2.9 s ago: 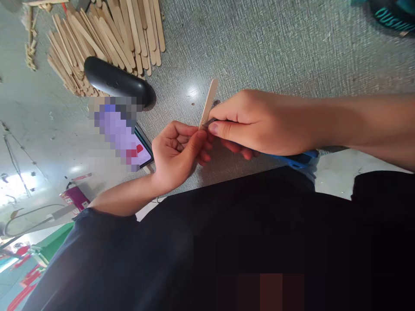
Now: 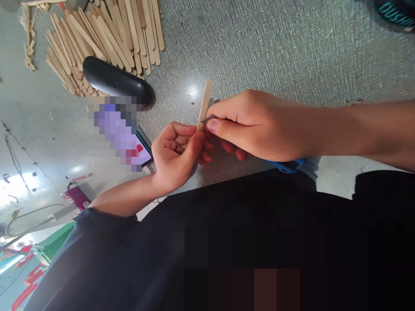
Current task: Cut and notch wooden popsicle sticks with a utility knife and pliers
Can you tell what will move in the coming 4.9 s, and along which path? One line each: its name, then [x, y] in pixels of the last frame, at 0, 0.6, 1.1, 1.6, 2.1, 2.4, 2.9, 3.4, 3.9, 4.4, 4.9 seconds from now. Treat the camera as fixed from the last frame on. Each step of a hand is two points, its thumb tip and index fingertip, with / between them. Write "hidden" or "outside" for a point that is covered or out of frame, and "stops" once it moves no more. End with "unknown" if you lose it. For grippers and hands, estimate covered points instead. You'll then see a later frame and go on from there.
wooden popsicle stick: [204, 110] [205, 114] [204, 115] [201, 110] [197, 106] [195, 104] [186, 96] [189, 102] stops
blue utility knife: [256, 150] [258, 154] [258, 157] [254, 150] [242, 110] [305, 82] [233, 107] [228, 111] [226, 105] [229, 96] [233, 79]
left hand: [209, 126]/[193, 136] [211, 128]/[194, 140] [213, 132]/[194, 144] [213, 129]/[191, 139] [205, 122]/[186, 134] [198, 120]/[183, 136] [191, 115]/[182, 125] [195, 119]/[183, 131] [193, 118]/[179, 130] stops
right hand: [198, 127]/[218, 145] [197, 133]/[220, 145] [195, 134]/[216, 151] [190, 129]/[214, 148] [210, 118]/[222, 133] [232, 85]/[207, 91] [200, 128]/[213, 102] [198, 125]/[215, 108] [197, 121]/[213, 105] [196, 114]/[221, 92] [199, 103]/[228, 84]

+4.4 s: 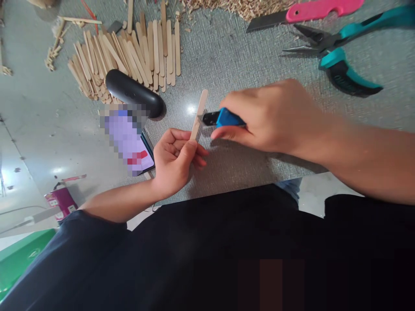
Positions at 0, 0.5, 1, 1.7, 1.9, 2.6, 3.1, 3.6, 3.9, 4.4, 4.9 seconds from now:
blue utility knife: [231, 118] [234, 105] [227, 125] [227, 126] [227, 128] [227, 130] [231, 121] [229, 127] [229, 124] [228, 125] [235, 131]
right hand: [202, 129]/[223, 113] [206, 120]/[229, 108] [205, 134]/[220, 122] [205, 136]/[221, 124] [203, 139]/[218, 125] [206, 138]/[222, 125] [209, 133]/[231, 117] [210, 136]/[226, 123] [208, 135]/[225, 121] [206, 136]/[222, 125] [212, 110]/[224, 144]

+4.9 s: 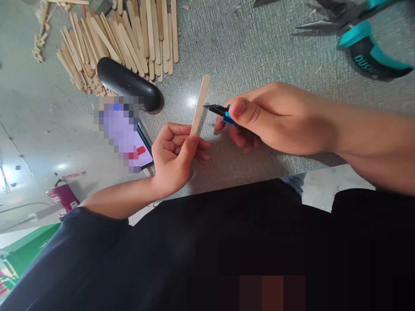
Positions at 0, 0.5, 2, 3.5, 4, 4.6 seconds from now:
wooden popsicle stick: [199, 108] [213, 132] [219, 139] [225, 134] stops
blue utility knife: [239, 124] [258, 116] [279, 144] [311, 159] [315, 154] [312, 157]
left hand: [201, 127]/[186, 135] [205, 145]/[205, 140] [232, 184]/[227, 150] [233, 183]/[232, 154] [232, 180]/[227, 154] [231, 179]/[225, 153]
right hand: [213, 100]/[227, 138] [209, 90]/[223, 118] [227, 133]/[240, 142] [208, 143]/[240, 149] [234, 135]/[252, 147] [232, 133]/[246, 149]

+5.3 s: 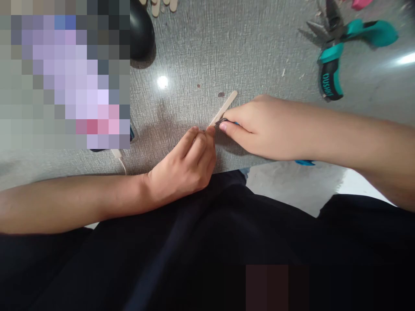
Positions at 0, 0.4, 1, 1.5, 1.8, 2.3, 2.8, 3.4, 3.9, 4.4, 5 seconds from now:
wooden popsicle stick: [218, 117] [218, 116] [218, 116] [218, 115] [218, 116] [215, 120] [205, 120] [208, 117] stops
blue utility knife: [266, 143] [262, 144] [259, 146] [259, 146] [259, 143] [256, 140] [244, 127] [259, 139] [269, 142] [274, 141] [280, 140]
left hand: [216, 165]/[214, 136] [209, 165]/[217, 137] [212, 166]/[217, 138] [213, 166]/[218, 137] [213, 165]/[218, 135] [220, 166]/[210, 151] [218, 165]/[214, 154] [211, 164]/[210, 128] [216, 168]/[209, 133] [210, 167]/[213, 134] [208, 167]/[209, 138]
right hand: [221, 124]/[226, 138] [222, 125]/[224, 137] [223, 125]/[225, 136] [225, 128]/[224, 134] [222, 127]/[224, 135] [222, 129]/[228, 135] [221, 123]/[204, 115] [220, 118]/[218, 130] [228, 126]/[228, 132] unknown

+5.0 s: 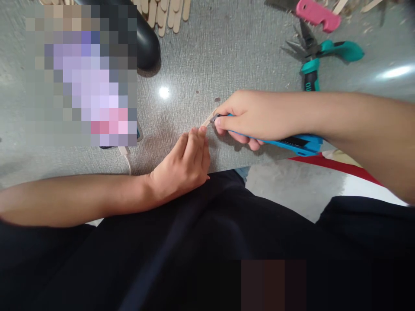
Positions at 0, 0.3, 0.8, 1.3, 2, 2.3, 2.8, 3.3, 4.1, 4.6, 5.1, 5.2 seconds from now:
wooden popsicle stick: [207, 122] [205, 124] [199, 122] [190, 124] [215, 114] [215, 113] [221, 108] [209, 113] stops
blue utility knife: [271, 139] [274, 142] [266, 131] [270, 131] [354, 70] [359, 70] [276, 101] [228, 117] [236, 118] [236, 119] [235, 116] [232, 117]
left hand: [207, 166]/[207, 139] [202, 162]/[204, 141] [195, 135]/[193, 141] [173, 124]/[170, 129] [212, 130]/[207, 143] [226, 121]/[206, 136] [214, 114]/[208, 130] [203, 117]/[193, 129] [202, 119]/[194, 128] [204, 120]/[194, 128] [202, 125]/[193, 129] [201, 125]/[193, 130]
right hand: [210, 128]/[222, 138] [212, 127]/[223, 136] [216, 120]/[224, 131] [219, 116]/[230, 128] [329, 83]/[316, 59] [338, 83]/[314, 65] [270, 112]/[239, 99] [211, 127]/[223, 114] [219, 124]/[230, 118] [213, 130]/[230, 118] [208, 127]/[220, 116] [208, 124]/[218, 114]

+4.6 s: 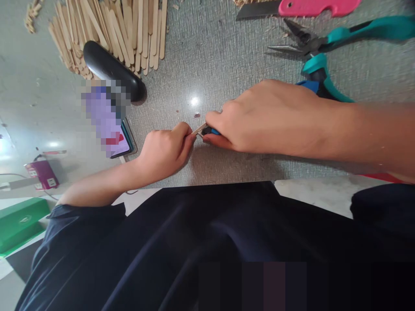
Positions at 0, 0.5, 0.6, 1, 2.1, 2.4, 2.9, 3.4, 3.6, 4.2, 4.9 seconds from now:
wooden popsicle stick: [197, 130] [195, 129] [195, 129] [194, 127] [194, 124] [190, 117] [196, 123] [197, 125] [197, 125] [198, 126] [194, 126]
blue utility knife: [224, 132] [225, 129] [224, 129] [222, 128] [219, 125] [220, 129] [220, 127] [219, 128] stops
left hand: [190, 135]/[185, 141] [189, 138]/[183, 142] [189, 139]/[183, 143] [186, 139]/[183, 142] [187, 131]/[183, 138] [184, 127]/[179, 135] [187, 130]/[181, 138] [188, 131]/[181, 139] [188, 132]/[181, 139] [189, 134]/[182, 140] [185, 136]/[179, 141]
right hand: [198, 144]/[221, 131] [194, 140]/[212, 129] [195, 138]/[211, 127] [201, 134]/[214, 123] [203, 131]/[208, 114] [207, 135]/[202, 112] [203, 133]/[218, 117] [201, 134]/[213, 119] [191, 134]/[199, 124] [204, 135]/[220, 118] [194, 137]/[210, 120]

